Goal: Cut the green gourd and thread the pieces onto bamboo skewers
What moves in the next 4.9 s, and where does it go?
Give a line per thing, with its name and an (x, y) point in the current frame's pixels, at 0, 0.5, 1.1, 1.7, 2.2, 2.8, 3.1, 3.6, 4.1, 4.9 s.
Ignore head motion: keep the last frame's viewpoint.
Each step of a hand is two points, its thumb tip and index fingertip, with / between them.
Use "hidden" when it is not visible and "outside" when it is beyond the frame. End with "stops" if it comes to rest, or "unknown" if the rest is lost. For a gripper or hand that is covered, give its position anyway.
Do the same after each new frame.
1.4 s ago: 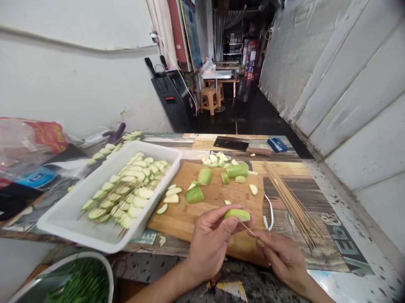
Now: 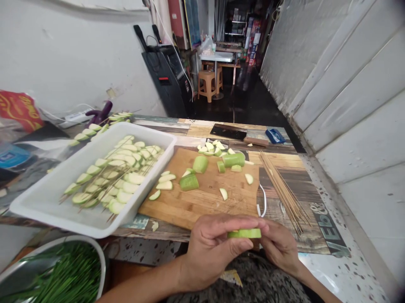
bamboo skewer: hidden hidden (246, 190) (244, 192) (240, 189) (234, 193) stops
large half-moon gourd slice: (245, 233) (245, 231) (252, 203) (250, 205) (247, 202) (241, 204) (238, 202) stops
left hand: (254, 242)/(263, 224) (248, 238)/(259, 223) (236, 180)/(233, 163) (224, 175)/(225, 165) unknown
right hand: (259, 233)/(247, 232) (258, 235)/(243, 234) (254, 209)/(251, 220) (254, 210)/(250, 221) (249, 208)/(246, 217) (245, 209)/(241, 218) (241, 207)/(239, 218) stops

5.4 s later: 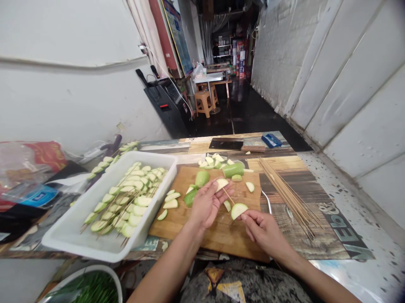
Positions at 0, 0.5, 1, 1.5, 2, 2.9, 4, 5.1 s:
bamboo skewer: (233, 202) (233, 201) (234, 201) (235, 204) (237, 210) (238, 202) (251, 198) (231, 203)
large half-moon gourd slice: (239, 210) (238, 208) (238, 208) (237, 209) (230, 201) (241, 209) (253, 201) (241, 216)
half-moon gourd slice: (221, 183) (224, 184) (226, 186) (227, 189) (225, 189) (229, 188) (247, 191) (234, 206)
left hand: (220, 183)/(223, 180) (222, 181)/(225, 179) (224, 183)/(227, 181) (226, 186)/(229, 185) (223, 185)/(225, 183) (222, 187)/(231, 187) (221, 189)/(223, 184) (212, 179)/(213, 178)
right hand: (242, 214)/(243, 228) (241, 213)/(242, 225) (241, 213)/(240, 223) (240, 213)/(238, 224) (240, 218)/(237, 225) (245, 220)/(241, 228) (255, 212)/(249, 214) (246, 224)/(238, 228)

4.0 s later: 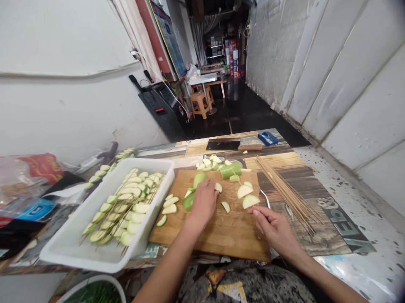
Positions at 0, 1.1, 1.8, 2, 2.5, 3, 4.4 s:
bamboo skewer: (249, 198) (229, 205) stops
large half-moon gourd slice: (251, 201) (239, 217) stops
half-moon gourd slice: (244, 191) (232, 207) stops
half-moon gourd slice: (218, 188) (211, 180) stops
left hand: (219, 190)/(221, 185) (209, 181)/(210, 180) stops
right hand: (253, 212)/(248, 214) (244, 225)/(237, 229) (243, 224)/(237, 229) (243, 223)/(238, 230) (245, 224)/(239, 230) (244, 225)/(238, 231) (246, 227)/(240, 233)

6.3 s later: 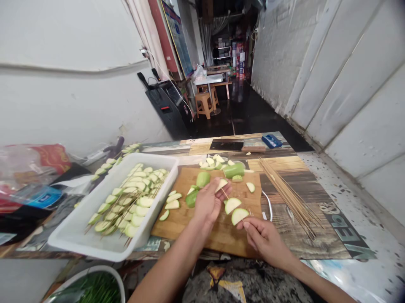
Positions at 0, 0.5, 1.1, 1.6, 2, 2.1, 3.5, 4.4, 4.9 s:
bamboo skewer: (233, 205) (233, 207) (245, 203) (273, 198) (274, 199) (273, 200) (240, 210) stops
large half-moon gourd slice: (239, 215) (239, 216) (247, 207) (275, 203) (276, 204) (274, 205) (245, 217) stops
half-moon gourd slice: (232, 205) (232, 205) (241, 197) (270, 193) (272, 193) (270, 195) (237, 207) stops
half-moon gourd slice: (221, 184) (223, 187) (236, 189) (267, 183) (268, 184) (267, 186) (230, 200) stops
small gourd slice: (237, 178) (237, 178) (237, 178) (237, 178) (238, 179) (238, 182) (217, 182) stops
left hand: (220, 179)/(222, 179) (222, 181)/(225, 182) (223, 179)/(226, 178) (244, 182)/(240, 181) (243, 181)/(236, 179) (240, 185)/(235, 181) (214, 182)/(217, 178) (214, 181)/(217, 178) (219, 182)/(219, 179)
right hand: (244, 223)/(239, 231) (243, 222)/(238, 231) (252, 215)/(247, 222) (278, 211)/(271, 215) (279, 212)/(273, 217) (278, 213)/(272, 218) (250, 224)/(246, 232) stops

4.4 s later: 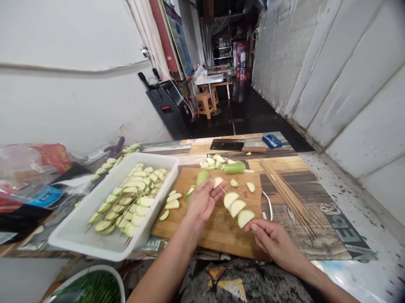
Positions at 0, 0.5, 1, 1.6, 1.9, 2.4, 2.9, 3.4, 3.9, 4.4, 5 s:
bamboo skewer: (240, 211) (242, 211) (243, 212) (241, 211) (240, 211) (239, 212) (238, 211) (236, 193) (143, 193) (128, 206) (143, 208)
large half-moon gourd slice: (246, 218) (247, 218) (247, 218) (246, 217) (244, 217) (243, 217) (242, 216) (240, 198) (145, 189) (128, 203) (145, 199)
half-moon gourd slice: (237, 208) (238, 207) (240, 206) (238, 206) (236, 206) (235, 207) (234, 205) (231, 188) (131, 198) (116, 214) (140, 209)
half-moon gourd slice: (230, 199) (231, 199) (233, 199) (231, 198) (230, 197) (228, 198) (228, 198) (225, 181) (116, 206) (105, 225) (134, 220)
small gourd slice: (218, 182) (221, 182) (224, 183) (223, 184) (223, 185) (222, 188) (223, 189) (218, 174) (106, 214) (96, 236) (129, 230)
left hand: (215, 181)/(217, 178) (219, 181)/(220, 179) (221, 183)/(224, 182) (222, 181)/(224, 181) (222, 182)/(225, 182) (222, 183)/(224, 184) (223, 185)/(226, 186) (202, 207)/(200, 193) (196, 216)/(199, 203) (199, 215)/(202, 203) (199, 215)/(203, 204)
right hand: (251, 225)/(246, 233) (251, 226)/(248, 234) (251, 225)/(248, 233) (250, 225)/(247, 234) (249, 225)/(246, 233) (247, 225)/(244, 234) (246, 223)/(242, 233) (243, 211)/(240, 212) (153, 190)/(161, 193) (127, 200)/(137, 199) (147, 195)/(151, 194)

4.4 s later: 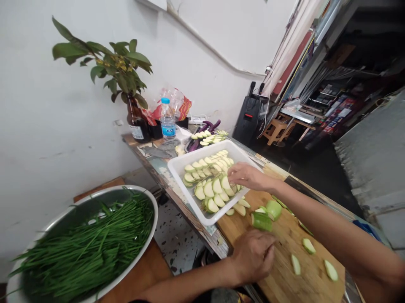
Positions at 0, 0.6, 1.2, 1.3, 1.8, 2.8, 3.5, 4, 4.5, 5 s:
half-moon gourd slice: (217, 186) (223, 193) stops
half-moon gourd slice: (209, 189) (216, 198) stops
small gourd slice: (200, 192) (211, 204) (212, 208) stops
long green gourd chunk: (325, 234) (325, 234) (325, 234) (325, 234) (328, 237) (314, 241) stops
bamboo skewer: hidden hidden hidden hidden hidden outside outside outside (322, 295) (325, 296)
half-moon gourd slice: hidden hidden hidden hidden hidden (299, 237) (293, 245) (306, 237) (300, 234) (306, 238)
left hand: (273, 250)/(282, 242) (272, 249)/(281, 243) (267, 252)/(273, 245) (268, 253)/(272, 245) (335, 244)/(337, 224) (298, 245)/(308, 235) (291, 250)/(299, 242) (304, 235)/(307, 230) (299, 230)/(305, 226) (304, 233)/(310, 229)
right hand: (230, 183)/(230, 185) (232, 186)/(233, 187) (382, 283)/(374, 286) outside outside outside outside outside outside outside

